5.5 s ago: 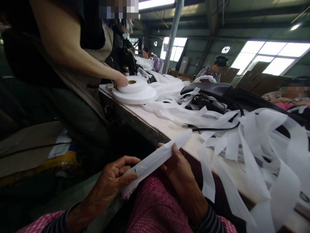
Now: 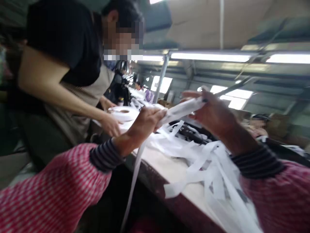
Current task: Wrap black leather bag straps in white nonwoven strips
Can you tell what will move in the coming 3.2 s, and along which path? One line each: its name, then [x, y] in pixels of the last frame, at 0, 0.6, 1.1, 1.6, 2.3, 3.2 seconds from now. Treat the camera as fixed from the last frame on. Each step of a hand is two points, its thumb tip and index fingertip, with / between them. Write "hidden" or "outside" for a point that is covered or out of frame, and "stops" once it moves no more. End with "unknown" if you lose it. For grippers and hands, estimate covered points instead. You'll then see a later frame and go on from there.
white nonwoven sleeve strip: [167, 116] [184, 151] [184, 151] [185, 159] [214, 140] [199, 140]
black leather strap with metal clasp: [228, 91] [183, 148] [209, 110] [218, 117] [228, 111] [180, 134]
left hand: [166, 110]/[163, 122] [186, 155]/[174, 165] [186, 152]/[177, 158] [213, 131]/[201, 139] [262, 95]/[238, 103] [191, 123]/[187, 129]
right hand: [197, 90]/[183, 98] [194, 137]/[189, 140] [208, 123]/[201, 124] [246, 95]/[232, 94] [264, 63]/[238, 83] [204, 139]/[215, 150]

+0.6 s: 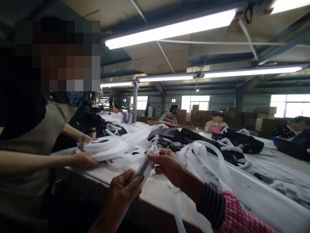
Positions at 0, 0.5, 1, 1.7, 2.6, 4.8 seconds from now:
white nonwoven sleeve strip: [144, 171] [144, 170] [143, 178] [159, 154] [154, 156] hidden
black leather strap with metal clasp: [143, 168] [157, 129] [161, 135] [164, 129] [138, 156] hidden
left hand: [145, 175]/[139, 188] [146, 171]/[145, 179] [160, 146]/[156, 154] [175, 117]/[170, 122] [143, 144]/[146, 149] unknown
right hand: [147, 155]/[149, 158] [155, 141]/[153, 142] [167, 118]/[167, 115] [169, 98]/[167, 109] [156, 155]/[168, 161] unknown

